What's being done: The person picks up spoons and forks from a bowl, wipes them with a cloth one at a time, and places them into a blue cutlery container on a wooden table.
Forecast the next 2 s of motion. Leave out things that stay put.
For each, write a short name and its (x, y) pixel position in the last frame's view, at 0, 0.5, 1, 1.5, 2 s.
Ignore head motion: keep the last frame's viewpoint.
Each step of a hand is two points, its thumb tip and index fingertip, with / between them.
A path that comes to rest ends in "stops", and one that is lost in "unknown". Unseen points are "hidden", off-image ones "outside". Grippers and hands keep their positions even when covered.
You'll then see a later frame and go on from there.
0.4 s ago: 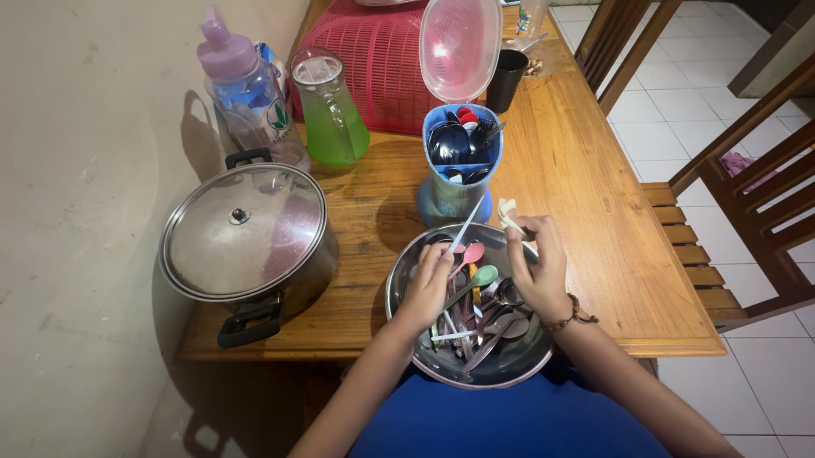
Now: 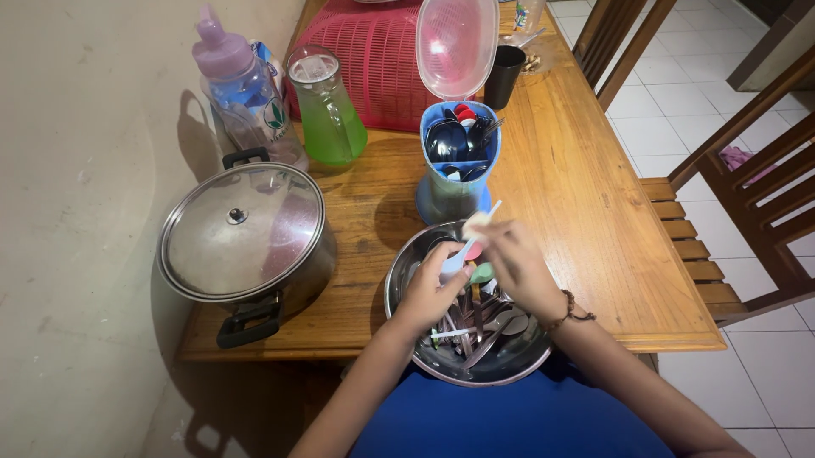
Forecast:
light blue plastic spoon: (470, 242) (467, 248) (471, 244) (463, 246) (453, 268)
small white wiping cloth: (478, 226) (492, 214) (476, 228) (488, 226) (497, 234)
left hand: (469, 268)/(467, 250) (470, 268)/(466, 252) (475, 271)/(467, 249) (465, 256)/(456, 234) (460, 252)/(457, 245)
right hand: (486, 246)/(472, 229) (496, 233)/(488, 219) (482, 245)/(472, 231) (488, 236)/(492, 231) (497, 237)/(500, 237)

